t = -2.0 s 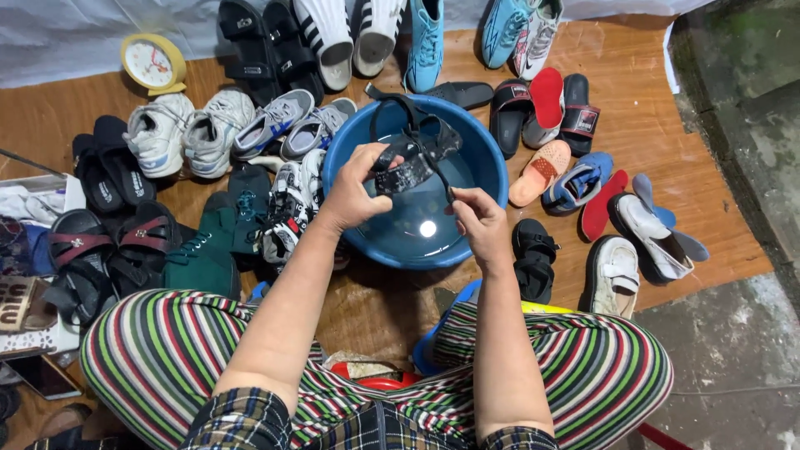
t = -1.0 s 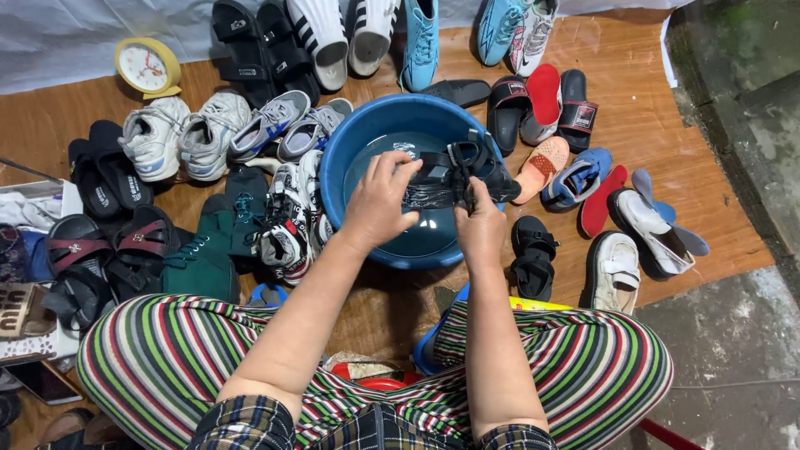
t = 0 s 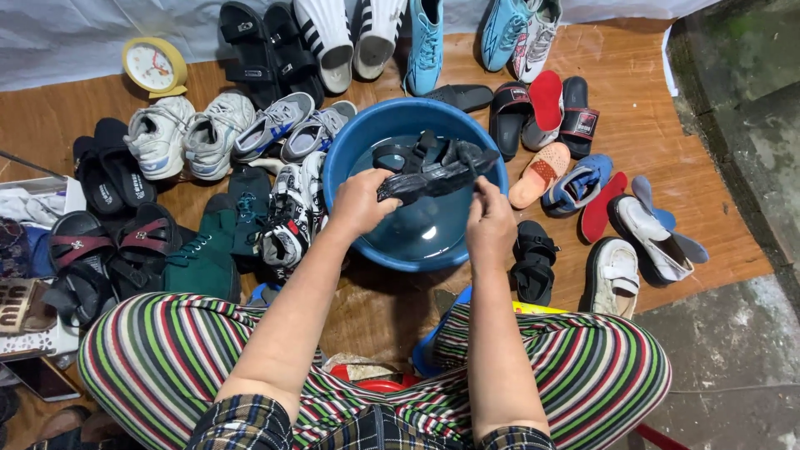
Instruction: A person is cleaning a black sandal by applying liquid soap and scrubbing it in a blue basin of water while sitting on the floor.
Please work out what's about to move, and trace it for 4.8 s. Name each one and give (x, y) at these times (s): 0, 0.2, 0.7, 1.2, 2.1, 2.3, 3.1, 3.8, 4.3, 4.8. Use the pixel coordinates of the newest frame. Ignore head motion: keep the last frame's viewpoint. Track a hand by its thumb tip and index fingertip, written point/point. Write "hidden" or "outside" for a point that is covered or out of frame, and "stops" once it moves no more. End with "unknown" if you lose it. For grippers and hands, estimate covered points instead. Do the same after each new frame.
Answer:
black strap sandal: (435, 172) (429, 169) (429, 163) (435, 171) (428, 165) (427, 158) (430, 168) (431, 181) (427, 188) (388, 167)
dark toothbrush: (475, 175) (414, 196) (415, 197) (448, 177) (466, 178) (436, 184) (498, 183) (515, 181) (488, 175) (441, 179)
left hand: (395, 200)/(393, 176) (393, 195)/(386, 175) (399, 193)/(393, 183) (403, 198)/(399, 187) (387, 199)/(391, 168) (384, 194)/(389, 163) (384, 199)/(389, 172) (395, 222)/(378, 188) (408, 184)/(401, 188) (344, 146)/(384, 139)
right hand: (480, 197)/(478, 179) (426, 214)/(421, 197) (421, 211)/(416, 196) (458, 200)/(456, 183) (473, 200)/(472, 184) (444, 207)/(441, 192) (499, 201)/(503, 190) (482, 196)/(489, 201) (461, 199)/(468, 186) (452, 203)/(450, 187)

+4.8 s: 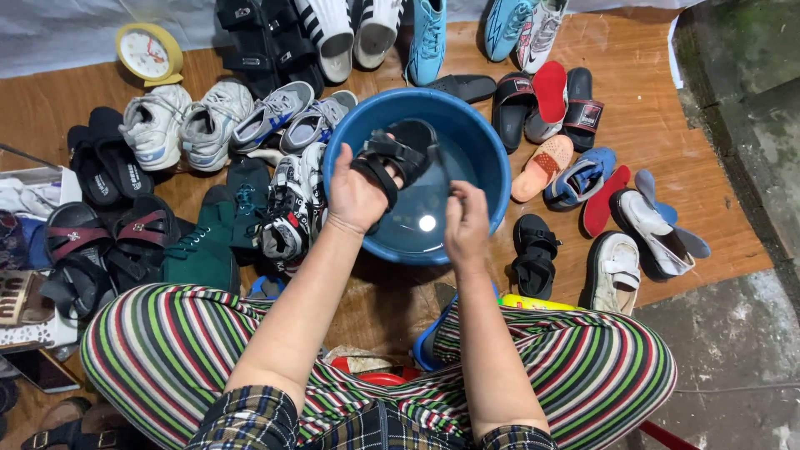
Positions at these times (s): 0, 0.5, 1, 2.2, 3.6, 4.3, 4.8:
black strap sandal: (390, 160) (381, 157) (374, 174) (394, 175) (394, 184) (384, 189) (386, 184)
dark toothbrush: (444, 172) (420, 184) (425, 181) (774, 185) (566, 250) (525, 155) (493, 157)
yellow liquid soap bottle: (538, 302) (538, 302) (538, 302) (538, 302) (590, 221) (505, 151) (480, 158)
left hand: (345, 139)/(386, 132) (323, 138)/(369, 133) (386, 160)/(393, 151) (377, 155)/(389, 164) (384, 168)/(397, 170) (387, 172)/(391, 177) (384, 170)/(386, 176)
right hand: (455, 197)/(453, 181) (430, 204)/(429, 189) (437, 201)/(437, 189) (733, 227)/outside (602, 210)/(588, 216) (482, 155)/(512, 153) (464, 164)/(485, 162)

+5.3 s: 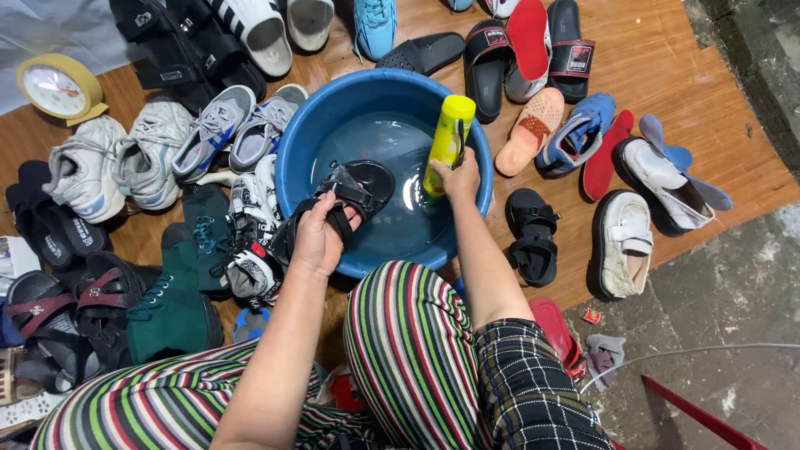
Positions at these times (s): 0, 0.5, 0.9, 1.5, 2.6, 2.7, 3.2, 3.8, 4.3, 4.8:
black strap sandal: (340, 204) (338, 203) (334, 206) (355, 201) (354, 219) (354, 220) (352, 222) (353, 231) (359, 230) (357, 224)
dark toothbrush: (459, 144) (458, 142) (492, 144) (530, 60) (495, 92) (495, 93) (488, 94) (461, 114) (472, 119) (486, 118)
yellow liquid soap bottle: (449, 143) (449, 142) (503, 103) (488, 61) (446, 104) (444, 107) (428, 127) (382, 142) (396, 152) (410, 176)
left hand: (336, 189)/(337, 193) (336, 189)/(334, 197) (335, 189)/(333, 197) (330, 179)/(353, 171) (345, 182)/(365, 184) (345, 181)/(364, 185) (315, 174)/(362, 184) (307, 174)/(368, 193) (311, 176)/(375, 186) (297, 179)/(375, 186)
right hand: (430, 161)/(457, 149) (429, 162)/(458, 149) (518, 96)/(502, 100) (462, 78)/(479, 58) (418, 117)/(456, 85) (420, 117)/(456, 86) (403, 133)/(444, 86) (385, 149)/(415, 103) (398, 142)/(429, 103) (406, 143)/(445, 102)

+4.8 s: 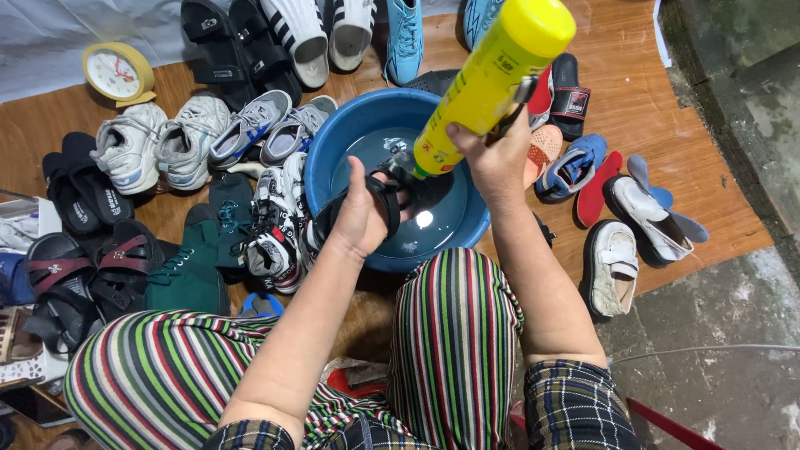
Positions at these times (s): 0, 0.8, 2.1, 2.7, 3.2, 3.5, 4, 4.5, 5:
black strap sandal: (390, 198) (388, 177) (400, 184) (415, 179) (407, 178) (407, 186) (395, 178) (383, 178) (399, 181)
dark toothbrush: (512, 110) (550, 141) (624, 162) (452, 146) (450, 180) (471, 168) (421, 188) (433, 160) (436, 171)
yellow liquid soap bottle: (491, 85) (537, 110) (552, 300) stops
left hand: (347, 150)/(408, 168) (313, 161)/(379, 154) (344, 154)/(413, 159) (335, 153)/(421, 159) (358, 160)/(425, 165) (374, 166)/(430, 177) (352, 160)/(401, 169) (364, 153)/(403, 156) (343, 152)/(410, 159)
right hand: (445, 126)/(480, 95) (478, 130)/(517, 116) (602, 201)/(612, 177) (493, 170)/(466, 147) (490, 190)/(463, 173) (497, 185)/(475, 161) (427, 211)/(429, 207) (461, 176)/(447, 158) (461, 179)/(446, 167)

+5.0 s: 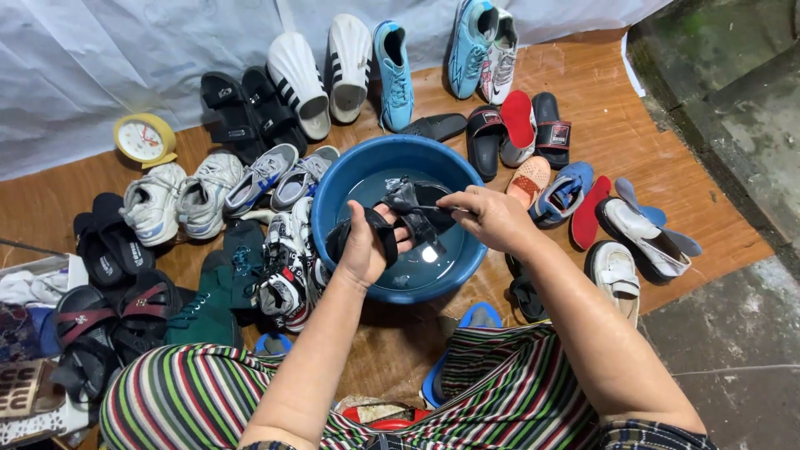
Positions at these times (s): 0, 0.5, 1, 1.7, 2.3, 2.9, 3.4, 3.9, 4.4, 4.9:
dark toothbrush: (431, 207) (438, 201) (455, 184) (446, 210) (446, 201) (448, 223) (462, 197) (462, 204) (450, 195) (452, 200)
left hand: (345, 196)/(407, 199) (327, 195)/(373, 210) (335, 187)/(386, 198) (326, 189)/(391, 188) (371, 194)/(402, 212) (382, 199)/(390, 212) (378, 194)/(382, 212) (376, 202)/(387, 206) (392, 218)/(393, 215) (407, 230)/(401, 216)
right hand: (454, 213)/(440, 203) (466, 212)/(457, 201) (478, 196)/(470, 186) (475, 218)/(462, 208) (470, 209)/(463, 205) (469, 221)/(466, 222) (490, 209)/(492, 201) (488, 216)/(485, 205) (476, 209)/(474, 196) (481, 209)/(480, 201)

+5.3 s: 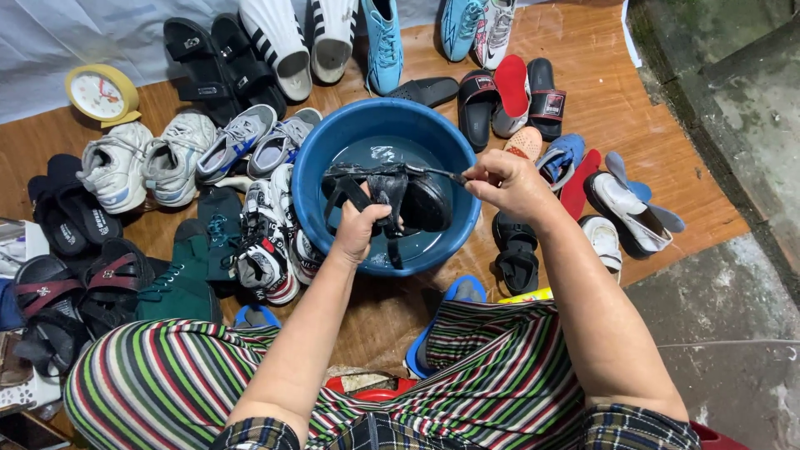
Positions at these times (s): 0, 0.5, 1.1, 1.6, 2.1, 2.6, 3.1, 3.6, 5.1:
black strap sandal: (389, 198) (385, 196) (386, 198) (407, 206) (390, 193) (365, 180) (372, 182) (371, 182) (427, 177)
dark toothbrush: (438, 172) (435, 171) (435, 188) (422, 180) (426, 185) (429, 192) (428, 183) (452, 149) (467, 131)
left hand: (394, 209)/(391, 185) (399, 211)/(397, 189) (414, 230)/(411, 221) (423, 246)/(418, 241) (413, 233)/(408, 227) (402, 210)/(395, 165) (390, 211)/(385, 169) (393, 207)/(388, 164) (380, 184)/(397, 183)
right hand: (466, 184)/(466, 175) (461, 186)/(462, 177) (452, 194)/(453, 186) (448, 189)/(447, 180) (448, 190)/(448, 179) (454, 195)/(452, 186) (456, 189)/(456, 177) (477, 169)/(475, 156) (459, 163)/(470, 167)

